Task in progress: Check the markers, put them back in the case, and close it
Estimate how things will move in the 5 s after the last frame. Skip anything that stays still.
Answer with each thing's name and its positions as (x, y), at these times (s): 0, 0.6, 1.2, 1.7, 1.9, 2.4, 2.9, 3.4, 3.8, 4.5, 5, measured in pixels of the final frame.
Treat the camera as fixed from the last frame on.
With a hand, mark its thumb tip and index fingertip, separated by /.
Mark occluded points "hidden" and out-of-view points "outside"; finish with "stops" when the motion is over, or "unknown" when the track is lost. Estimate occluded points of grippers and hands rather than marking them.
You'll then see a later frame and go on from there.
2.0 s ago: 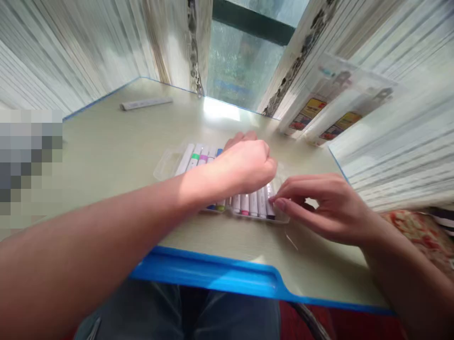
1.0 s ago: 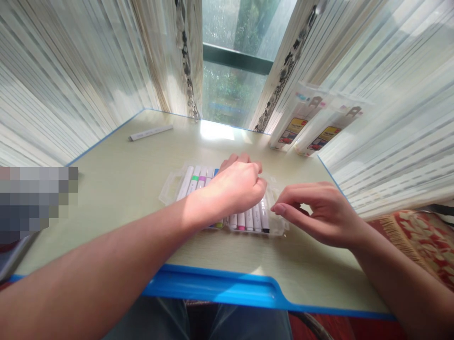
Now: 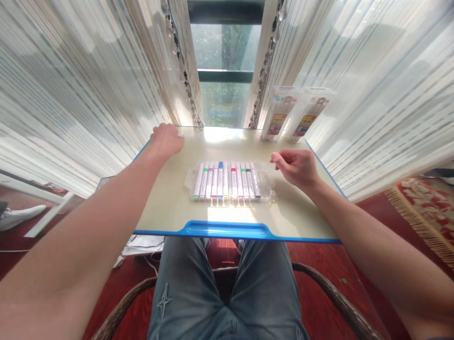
white marker: (180, 138) (193, 132) (247, 142) (250, 136) (249, 142) (254, 146) (255, 146) (254, 146) stops
left hand: (187, 140)/(178, 137) (204, 136)/(193, 140) (254, 138)/(255, 142) (235, 135)/(237, 137) (235, 138)/(238, 141) (238, 141)/(240, 144) (246, 141)/(245, 147) (236, 138)/(242, 144) (236, 140)/(241, 144) (237, 143)/(241, 144) (236, 143)/(241, 144)
right hand: (273, 155)/(274, 167) (267, 156)/(274, 169) (263, 161)/(264, 151) (272, 135)/(270, 136) (271, 139)/(268, 141) (271, 148)/(268, 149) (274, 148)/(269, 149) (279, 146)/(270, 146) stops

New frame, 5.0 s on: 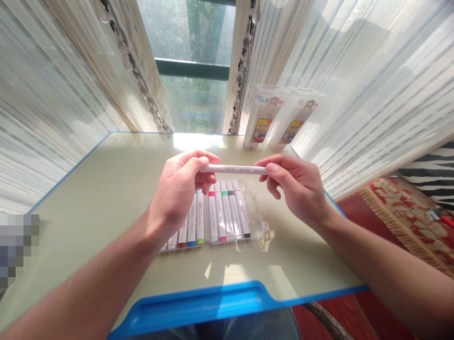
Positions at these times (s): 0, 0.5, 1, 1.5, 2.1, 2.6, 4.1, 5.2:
white marker: (234, 169) (236, 169) (237, 171) (237, 174) (235, 177) (235, 179) (238, 180) (239, 181)
left hand: (211, 164)/(219, 165) (213, 160)/(220, 164) (220, 161)/(223, 170) (221, 162)/(227, 171) (226, 167)/(231, 176) (227, 170)/(232, 178) (236, 178)/(235, 188) (236, 176)/(234, 186)
right hand: (267, 165)/(257, 170) (266, 164)/(256, 170) (262, 167)/(253, 173) (259, 171)/(250, 176) (256, 175)/(250, 184) (253, 177)/(245, 183) (254, 174)/(248, 181) (257, 175)/(249, 181)

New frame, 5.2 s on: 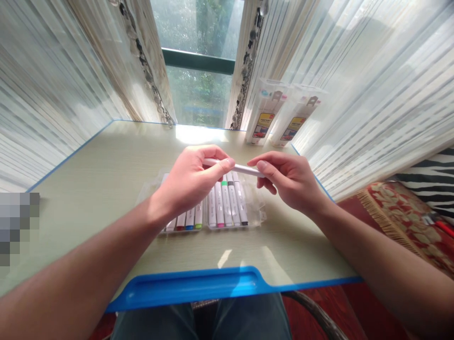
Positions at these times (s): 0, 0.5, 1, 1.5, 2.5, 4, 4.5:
white marker: (239, 168) (238, 168) (238, 170) (242, 176) (242, 174) (244, 179) (247, 184)
left hand: (236, 163)/(233, 173) (235, 162)/(232, 173) (235, 163)/(233, 175) (239, 168)/(236, 179) (237, 166)/(235, 180) (239, 171)/(235, 183) (242, 174)/(238, 185)
right hand: (257, 163)/(249, 169) (256, 165)/(248, 172) (255, 167)/(247, 173) (254, 169)/(245, 175) (252, 170)/(247, 178) (249, 177)/(247, 186) (248, 181)/(247, 189)

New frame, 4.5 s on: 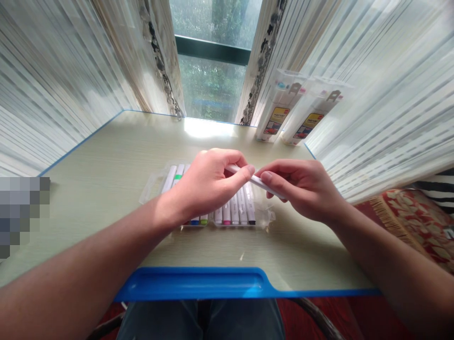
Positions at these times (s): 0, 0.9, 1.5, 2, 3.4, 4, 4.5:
white marker: (258, 181) (259, 188) (260, 217) (260, 217) (278, 155) (272, 159) (247, 145)
left hand: (253, 171)/(247, 182) (256, 178)/(250, 185) (250, 181)/(247, 187) (250, 177)/(247, 185) (259, 173)/(246, 188) (253, 178)/(248, 189) (262, 157)/(256, 166)
right hand: (260, 178)/(258, 187) (259, 183)/(258, 193) (257, 185)/(257, 195) (257, 194)/(256, 196) (280, 154)/(283, 149) (289, 143)/(279, 151) (265, 174)/(258, 159)

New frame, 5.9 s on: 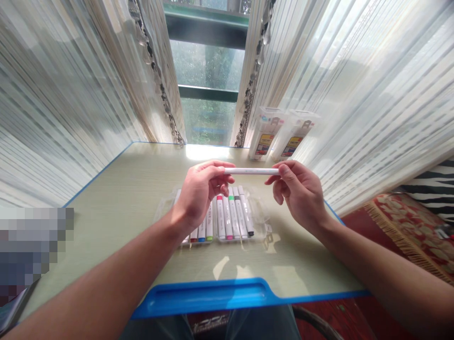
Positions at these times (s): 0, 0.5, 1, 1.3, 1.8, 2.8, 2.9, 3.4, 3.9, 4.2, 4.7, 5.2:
right hand: (280, 166)/(275, 172) (281, 169)/(275, 171) (278, 169)/(273, 173) (278, 167)/(273, 171) (278, 169)/(272, 172) (274, 170)/(270, 173) (274, 171)/(271, 173) (274, 170)/(269, 174) (272, 172)/(269, 175) (271, 172)/(268, 175) (271, 173)/(267, 176) (268, 176)/(265, 180)

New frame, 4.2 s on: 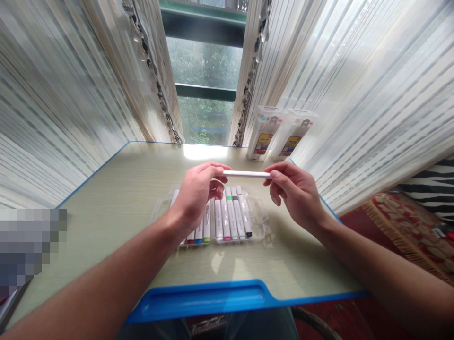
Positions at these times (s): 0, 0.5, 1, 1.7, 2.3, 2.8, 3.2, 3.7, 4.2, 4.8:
white marker: (245, 174) (245, 174) (244, 176) (243, 176) (245, 193) (240, 189) (245, 180) (240, 176) (238, 176) (236, 177)
left hand: (226, 171)/(231, 173) (226, 170)/(231, 173) (228, 171)/(232, 175) (224, 168)/(232, 175) (234, 177)/(238, 187) (233, 175)/(234, 182) (232, 172)/(230, 170) (231, 166)/(229, 162) (232, 162)/(224, 164) (229, 161)/(221, 160)
right hand: (270, 172)/(267, 174) (269, 173)/(265, 176) (266, 176)/(264, 180) (265, 177)/(262, 180) (261, 185)/(260, 195) (262, 182)/(260, 191) (262, 178)/(261, 187) (257, 187)/(255, 181) (253, 190)/(252, 185) (250, 195)/(250, 187)

